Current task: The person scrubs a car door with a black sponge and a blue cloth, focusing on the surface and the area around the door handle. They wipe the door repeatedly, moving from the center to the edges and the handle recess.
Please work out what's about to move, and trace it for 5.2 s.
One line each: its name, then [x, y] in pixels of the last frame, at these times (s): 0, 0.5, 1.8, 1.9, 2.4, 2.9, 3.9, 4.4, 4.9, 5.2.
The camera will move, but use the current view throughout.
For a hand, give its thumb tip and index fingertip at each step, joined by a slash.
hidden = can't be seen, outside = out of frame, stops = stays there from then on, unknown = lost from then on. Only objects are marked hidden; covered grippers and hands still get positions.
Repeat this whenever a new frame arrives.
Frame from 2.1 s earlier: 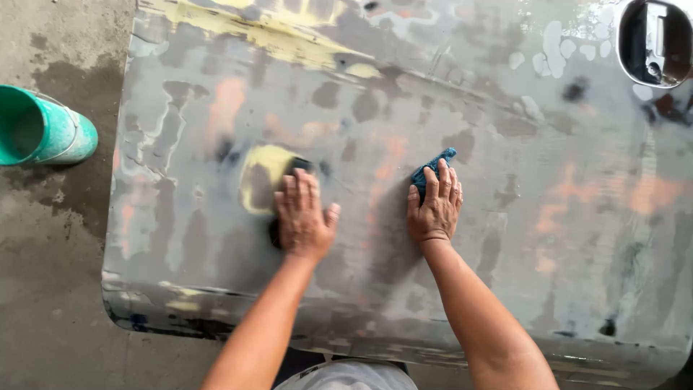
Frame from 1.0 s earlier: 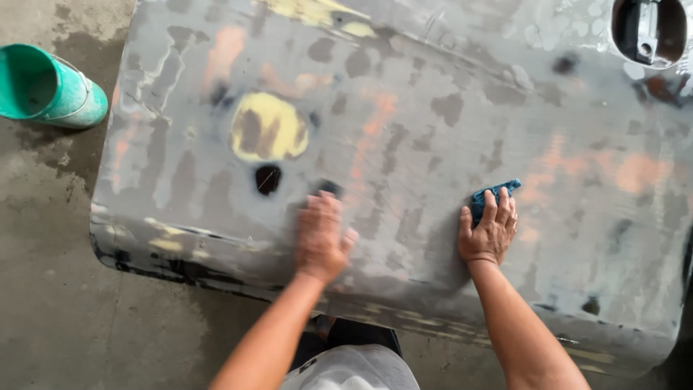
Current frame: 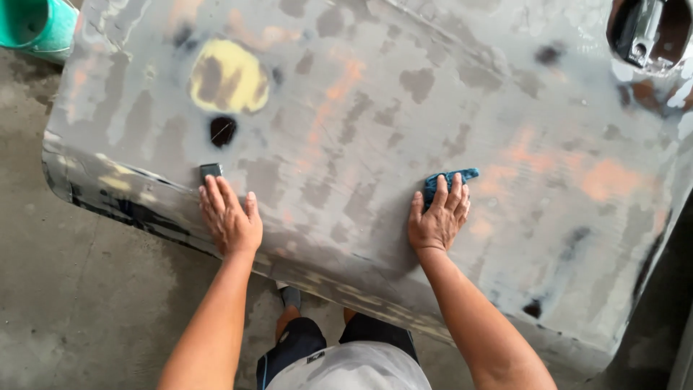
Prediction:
black sponge: [211, 173] [289, 187] [307, 115] [383, 161] [414, 126] [439, 92] outside outside [389, 44] outside
blue cloth: [445, 183] [435, 184] [456, 128] stops
left hand: [264, 194]/[234, 171] [315, 223]/[293, 192] [343, 161]/[319, 124] [375, 217]/[381, 172] [393, 163]/[396, 121] [432, 147]/[437, 105] [295, 7]/outside [322, 34]/[292, 9] [395, 97]/[392, 60] [356, 47]/[332, 11]
right hand: [419, 195]/[443, 176] [410, 200]/[429, 178] [430, 145]/[453, 118] stops

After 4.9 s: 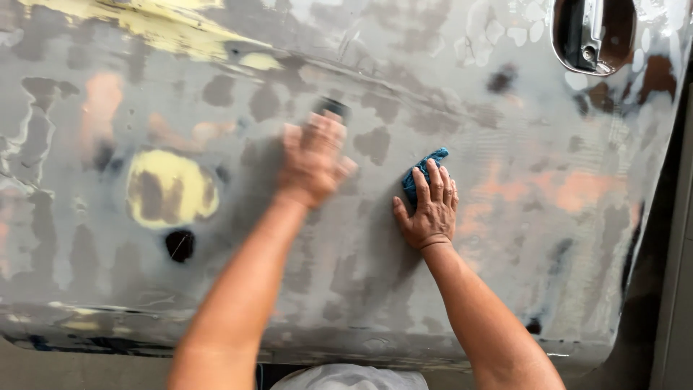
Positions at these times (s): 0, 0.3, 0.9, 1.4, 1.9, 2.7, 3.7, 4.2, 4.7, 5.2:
black sponge: [330, 110] [250, 82] [337, 94] [234, 131] [180, 148] [347, 254] [430, 305] [472, 300] [461, 304] [500, 298]
blue cloth: [423, 172] [421, 174] [422, 173] [424, 174] [423, 174] [422, 177] [557, 256] [556, 259] [524, 267] [581, 262]
left hand: [351, 164]/[338, 125] [297, 123]/[259, 89] [364, 149]/[346, 108] [286, 170]/[249, 139] [243, 175]/[202, 152] [371, 304]/[353, 265] [455, 350]/[436, 313] [489, 347]/[476, 309] [496, 336]/[469, 309] [534, 329]/[508, 301]
right hand: [395, 199]/[414, 167] [396, 200]/[415, 167] [397, 201]/[416, 168] [397, 202]/[415, 169] [397, 200]/[416, 167] [395, 201]/[414, 169] [528, 268]/[555, 247] [525, 270]/[551, 248] [513, 294]/[519, 266] [570, 286]/[573, 259]

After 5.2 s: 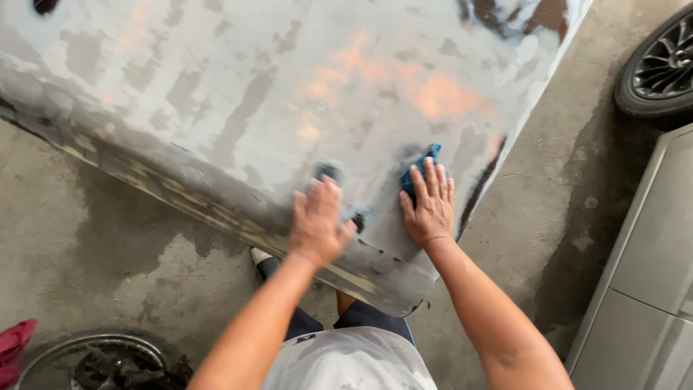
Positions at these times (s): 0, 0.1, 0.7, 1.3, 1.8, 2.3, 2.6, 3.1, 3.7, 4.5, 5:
black sponge: [327, 175] [393, 227] [402, 233] [378, 221] [362, 221] [423, 189] [434, 190] [481, 88] [381, 29] outside outside
blue cloth: [419, 170] [416, 175] [441, 180] [400, 238] [393, 244] [448, 198] [467, 174] [508, 76] outside outside outside
left hand: [352, 222]/[335, 184] [384, 280]/[391, 240] [390, 277]/[393, 236] [380, 275]/[378, 234] [378, 273]/[366, 230] [458, 232]/[430, 199] [475, 220]/[441, 196] [519, 130]/[489, 98] [437, 39]/[395, 33] outside outside
right hand: [403, 194]/[414, 166] [412, 202]/[418, 173] [424, 202]/[435, 173] [385, 273]/[385, 244] [388, 278]/[385, 249] [457, 235]/[445, 202] [474, 204]/[462, 174] [516, 115]/[503, 83] outside outside outside

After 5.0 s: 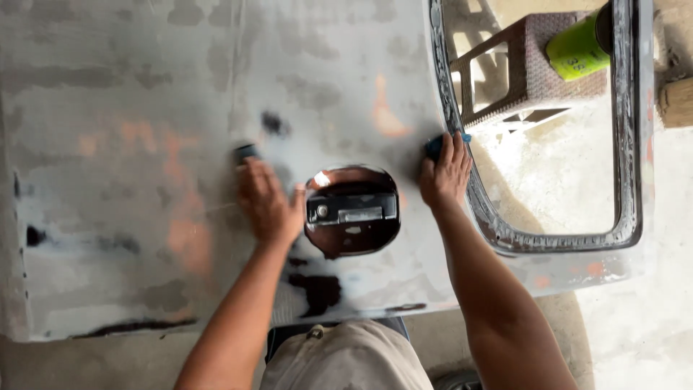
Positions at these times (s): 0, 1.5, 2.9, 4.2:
black sponge: [246, 155] [239, 87] [320, 69] [191, 160]
blue cloth: [443, 146] [407, 124] [410, 122] [405, 115]
left hand: [300, 185]/[262, 161] [292, 122]/[256, 94] [345, 116]/[324, 83] [237, 190]/[203, 166]
right hand: [430, 162]/[447, 132] [388, 142]/[405, 115] [392, 143]/[406, 113] [383, 125]/[403, 99]

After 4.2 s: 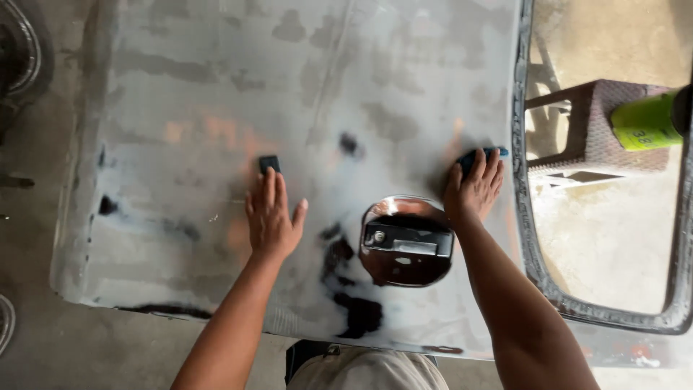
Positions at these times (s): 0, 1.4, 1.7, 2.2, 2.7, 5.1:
black sponge: [269, 166] [117, 237] [69, 213] [69, 116] [85, 57] outside
blue cloth: [478, 160] [241, 202] [114, 216] [118, 92] [134, 92] outside
left hand: [304, 202]/[277, 173] [151, 279]/[130, 247] [92, 256]/[81, 220] [80, 165]/[76, 130] [74, 104]/[79, 66] outside
right hand: [454, 166]/[478, 145] [225, 217]/[243, 191] [105, 242]/[106, 212] [107, 114]/[119, 89] [123, 103]/[141, 88] outside

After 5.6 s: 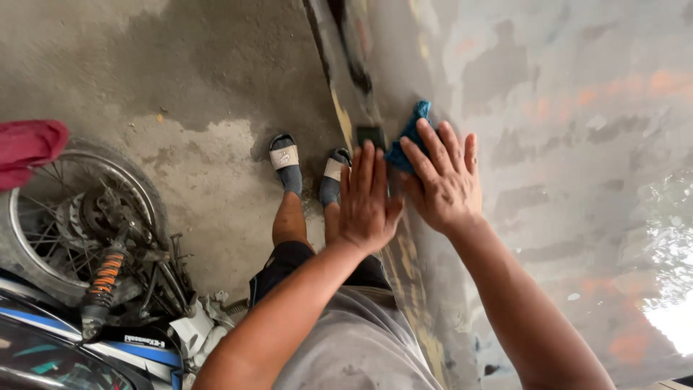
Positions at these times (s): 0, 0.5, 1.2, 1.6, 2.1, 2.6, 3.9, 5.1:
black sponge: [369, 139] [489, 202] [495, 288] [484, 328] [523, 373] [550, 381] [565, 387] [675, 305]
blue cloth: [409, 141] [537, 176] [473, 327] [492, 335] [555, 374] [586, 378] outside outside
left hand: [403, 189]/[378, 147] [469, 261]/[486, 213] [451, 315]/[485, 295] [447, 335]/[481, 317] [483, 382]/[516, 366] [515, 385]/[548, 371] [566, 364]/[576, 362] [636, 318]/[652, 311]
right hand: [403, 165]/[408, 129] [511, 198]/[545, 174] [456, 335]/[486, 331] [476, 340]/[502, 341] [536, 372]/[561, 373] [571, 373]/[595, 378] [578, 380]/[600, 389] [577, 381]/[599, 389]

